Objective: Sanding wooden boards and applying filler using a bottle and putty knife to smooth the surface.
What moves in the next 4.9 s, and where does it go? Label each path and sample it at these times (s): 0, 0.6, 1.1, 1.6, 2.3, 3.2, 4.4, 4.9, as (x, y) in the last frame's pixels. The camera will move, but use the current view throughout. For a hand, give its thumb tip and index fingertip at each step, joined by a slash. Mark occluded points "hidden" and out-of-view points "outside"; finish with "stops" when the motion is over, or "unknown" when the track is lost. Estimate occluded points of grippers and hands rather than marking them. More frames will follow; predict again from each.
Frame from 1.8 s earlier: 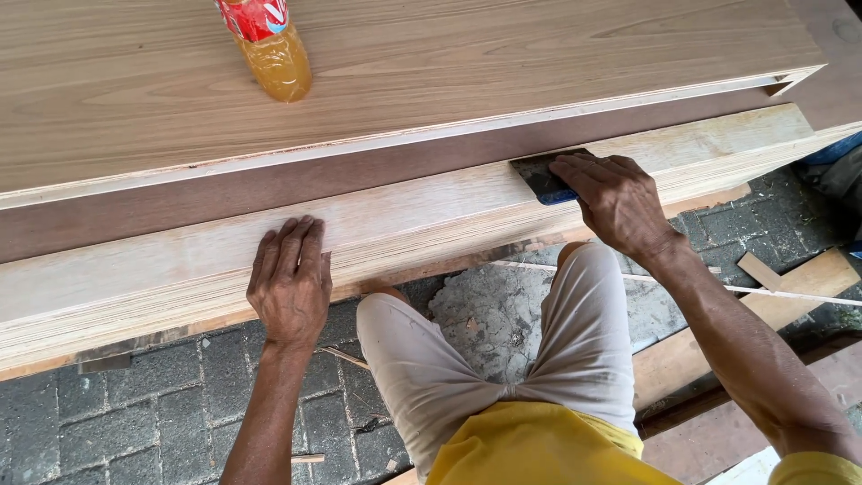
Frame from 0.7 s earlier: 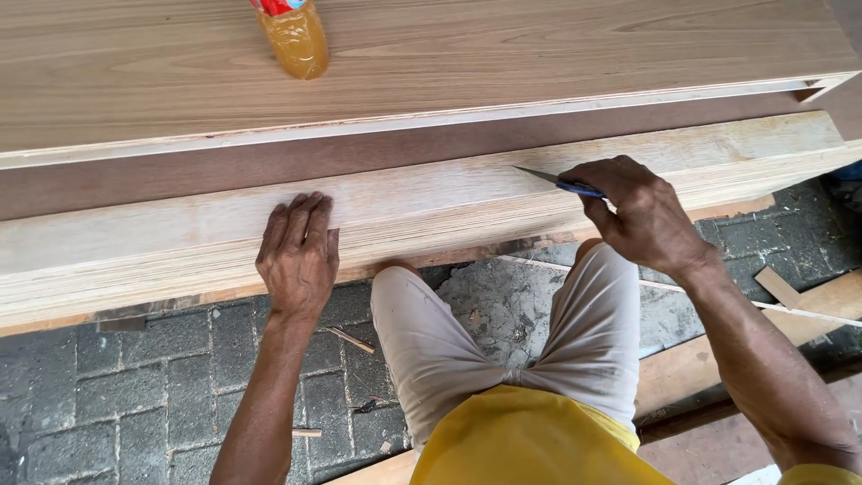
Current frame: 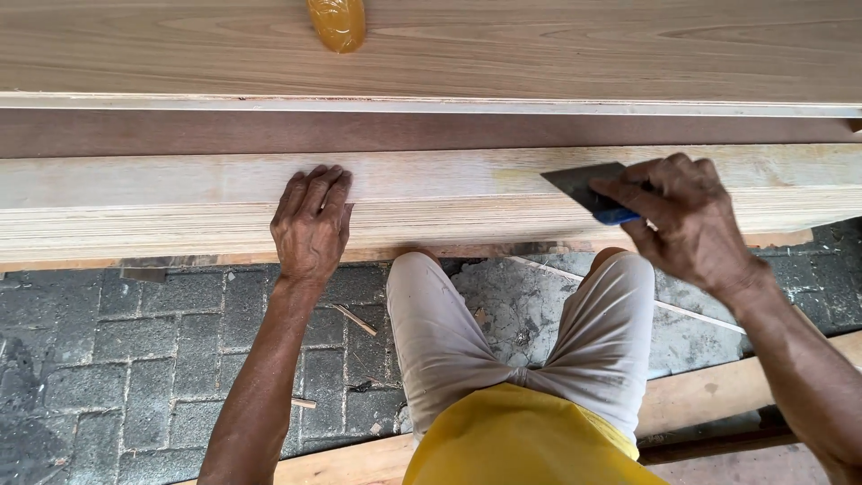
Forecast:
putty knife with blue handle: (593, 191) (532, 180) (699, 177) (697, 186) (675, 179) outside outside outside
left hand: (348, 198)/(350, 176) (350, 202)/(349, 179) (360, 198)/(351, 180) (360, 194)/(353, 174) (361, 193)/(350, 177) (339, 196)/(329, 181) unknown
right hand: (622, 203)/(611, 188) (542, 170)/(542, 185) (733, 185)/(694, 180) (731, 191)/(709, 180) (705, 178)/(676, 185) outside outside outside

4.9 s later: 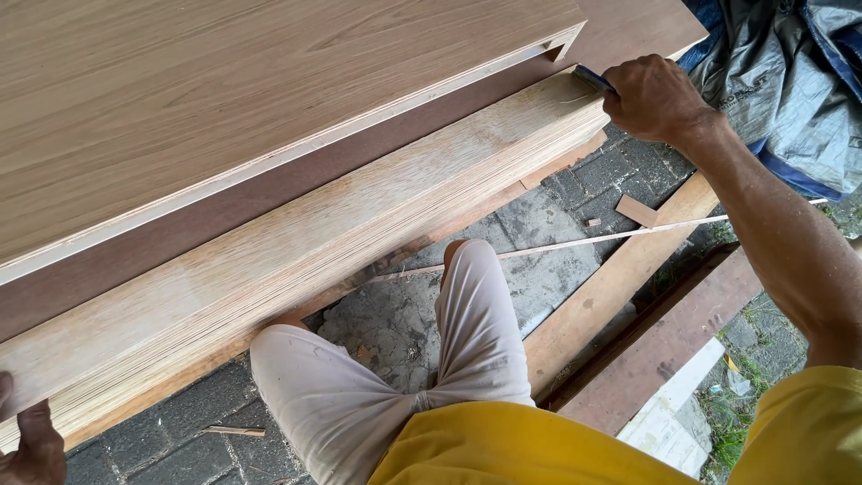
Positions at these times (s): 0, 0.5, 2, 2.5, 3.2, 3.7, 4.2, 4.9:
plastic bottle of yellow glue with red cap: outside outside outside outside (236, 243) (261, 266) (268, 309) outside
putty knife with blue handle: (591, 78) (593, 84) (512, 263) (560, 299) (448, 287) (429, 291) (416, 334) (623, 75)
right hand: (610, 89)/(624, 106) (607, 85)/(624, 100) (527, 263)/(539, 281) (566, 304)/(569, 281) (465, 300)/(459, 303) (442, 309)/(432, 299) (435, 350)/(415, 332) (640, 84)/(655, 98)

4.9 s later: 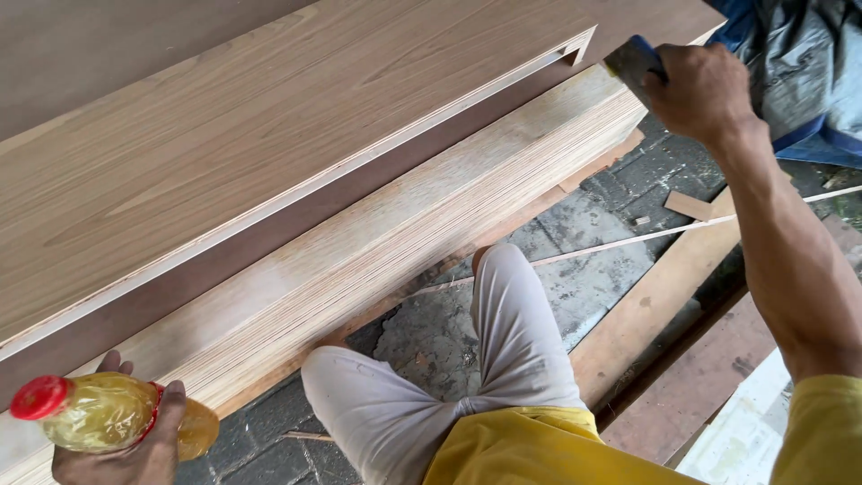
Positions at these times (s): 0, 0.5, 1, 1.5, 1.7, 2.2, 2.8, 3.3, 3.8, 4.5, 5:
plastic bottle of yellow glue with red cap: (114, 415) (161, 393) (163, 386) (162, 388) (164, 389) (165, 383) (159, 380) (159, 381) (160, 387) (131, 417) outside
putty knife with blue handle: (636, 67) (610, 64) (603, 59) (604, 64) (599, 66) (548, 108) (425, 173) (257, 265) (601, 72) (415, 280) (433, 312)
left hand: (178, 380)/(131, 379) (200, 382)/(151, 356) (203, 379)/(152, 367) (203, 380)/(151, 382) (203, 382)/(150, 379) (199, 379)/(156, 375) (192, 380)/(150, 364) (190, 381)/(149, 371) (197, 381)/(151, 367) (176, 412)/(135, 399) outside
right hand: (653, 72)/(670, 82) (629, 72)/(633, 69) (613, 74)/(629, 75) (616, 73)/(630, 79) (608, 77)/(622, 80) (545, 101)/(564, 102) (422, 172)/(441, 177) (295, 269)/(303, 275) (604, 85)/(619, 85) (424, 277)/(411, 269) unknown

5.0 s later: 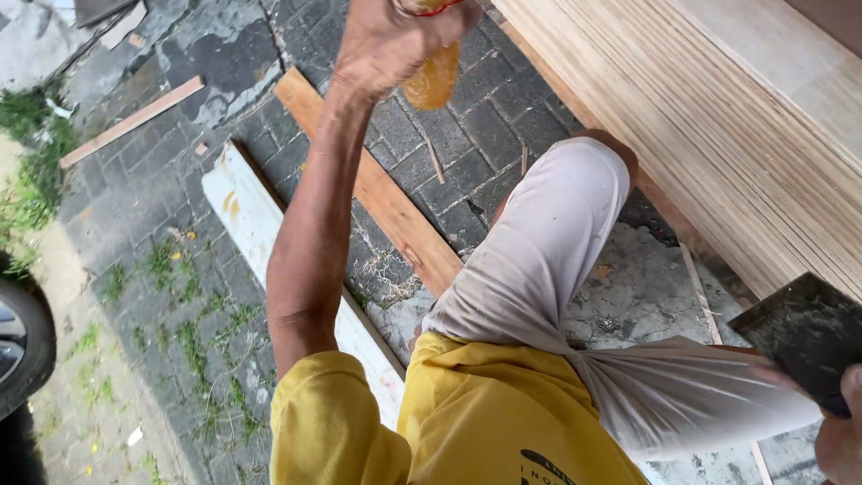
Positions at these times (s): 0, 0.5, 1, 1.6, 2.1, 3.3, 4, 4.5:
plastic bottle of yellow glue with red cap: (430, 34) (326, 13) outside outside outside outside outside outside
putty knife with blue handle: (756, 298) (688, 313) (525, 47) outside outside outside outside outside
left hand: (474, 19)/outside (371, 45)/(357, 19) outside outside outside outside outside outside

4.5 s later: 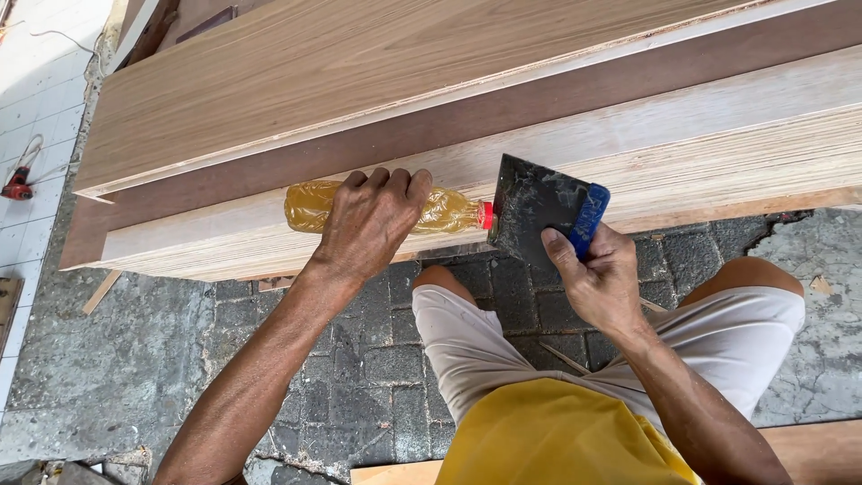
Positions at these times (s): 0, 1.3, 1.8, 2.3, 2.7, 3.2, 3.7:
plastic bottle of yellow glue with red cap: (388, 209) (376, 286) (373, 295) (393, 288) stops
putty knife with blue handle: (545, 213) (621, 241) (674, 269) (724, 296) (729, 271) (607, 151) (540, 148)
left hand: (393, 205)/(410, 194) (392, 303)/(386, 272) (387, 284)/(370, 283) (388, 309)/(355, 298) (364, 238)/(340, 218) (404, 190)/(401, 176) (409, 192)/(400, 176)
right hand: (562, 242)/(555, 242) (636, 256)/(638, 195) unknown

